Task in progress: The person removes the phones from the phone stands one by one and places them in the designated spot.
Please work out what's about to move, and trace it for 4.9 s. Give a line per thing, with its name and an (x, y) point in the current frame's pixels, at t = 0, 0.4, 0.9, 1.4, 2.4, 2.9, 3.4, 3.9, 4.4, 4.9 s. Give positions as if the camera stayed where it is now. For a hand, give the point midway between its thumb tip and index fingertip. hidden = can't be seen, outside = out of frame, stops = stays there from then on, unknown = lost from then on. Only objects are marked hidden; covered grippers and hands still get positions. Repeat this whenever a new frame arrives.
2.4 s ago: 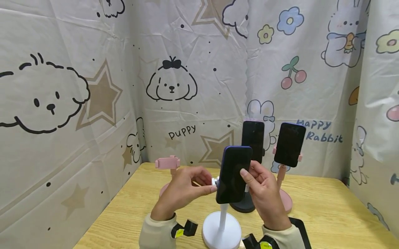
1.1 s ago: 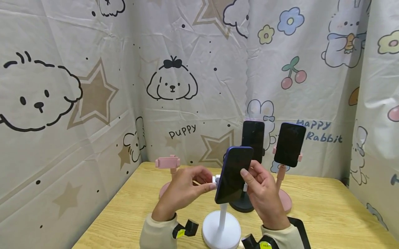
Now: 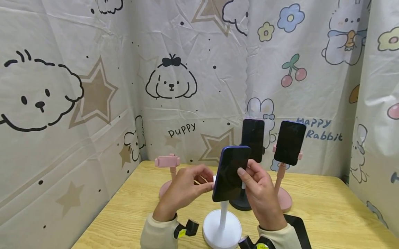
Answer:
blue-edged smartphone: (231, 174) (230, 176) (235, 175) (245, 172) (273, 176) (278, 184) (276, 194) (272, 205) (271, 221) (270, 228)
white phone stand: (223, 215) (223, 215) (222, 214) (218, 203) (205, 192) (203, 191) (198, 190) stops
left hand: (210, 180) (212, 179) (211, 177) (205, 170) (191, 162) (188, 161) (183, 159) stops
right hand: (231, 165) (230, 165) (236, 164) (245, 160) (273, 165) (276, 171) (273, 182) (268, 192) (267, 206) (266, 206)

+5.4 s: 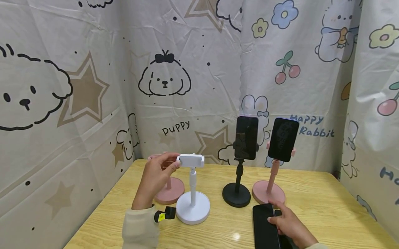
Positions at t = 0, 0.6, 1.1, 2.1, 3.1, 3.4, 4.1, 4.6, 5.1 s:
blue-edged smartphone: (266, 227) (266, 230) (265, 229) (265, 231) (276, 232) (277, 233) (278, 234) (274, 229) (274, 229)
black smartphone: (286, 241) (286, 241) (286, 241) (295, 235) (299, 232) (301, 232) (306, 226) stops
left hand: (177, 158) (176, 159) (176, 158) (177, 158) (177, 155) (176, 152) (176, 152) (196, 151) (224, 153)
right hand: (261, 207) (260, 211) (252, 221) (253, 226) (261, 229) (259, 221) (255, 223) (249, 201) (246, 168)

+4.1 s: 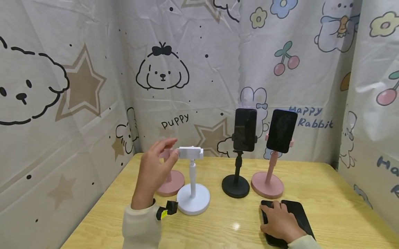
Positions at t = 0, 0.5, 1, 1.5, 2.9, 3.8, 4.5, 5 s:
purple-edged smartphone: (245, 130) (245, 130) (245, 130) (245, 130) (245, 130) (245, 132) (244, 140) (244, 145)
black phone stand: (238, 168) (238, 168) (238, 168) (238, 168) (238, 168) (237, 170) (236, 180) (235, 186)
left hand: (175, 145) (195, 144) (222, 146) (222, 140) (226, 140) (223, 140) (229, 146) (230, 150)
right hand: (254, 214) (248, 192) (245, 161) (248, 145) (244, 147) (247, 147) (248, 148) (248, 151)

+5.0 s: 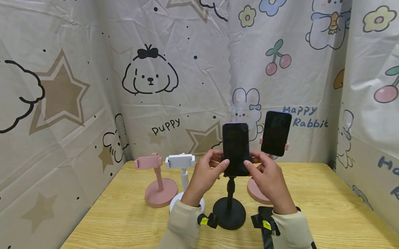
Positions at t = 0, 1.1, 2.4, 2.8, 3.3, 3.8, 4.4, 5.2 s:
purple-edged smartphone: (236, 149) (235, 162) (233, 168) (235, 168) (234, 168) (234, 170) (235, 171) (232, 173)
black phone stand: (230, 192) (229, 207) (226, 217) stops
left hand: (221, 156) (221, 169) (215, 178) (217, 177) (215, 178) (211, 178) (212, 178) (213, 181)
right hand: (241, 156) (239, 170) (236, 162) (235, 159) (236, 155) (236, 157) (236, 157) (233, 160)

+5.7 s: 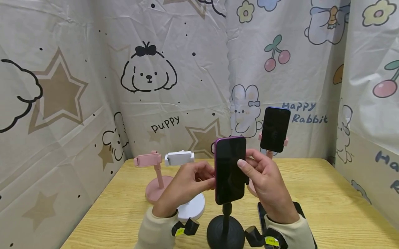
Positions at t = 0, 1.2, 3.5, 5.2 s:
purple-edged smartphone: (230, 170) (294, 173) hidden (321, 226)
black phone stand: (227, 214) (225, 209) (189, 213) (156, 212)
left hand: (213, 177) (213, 176) (177, 180) (135, 152)
right hand: (233, 156) (290, 160) unknown

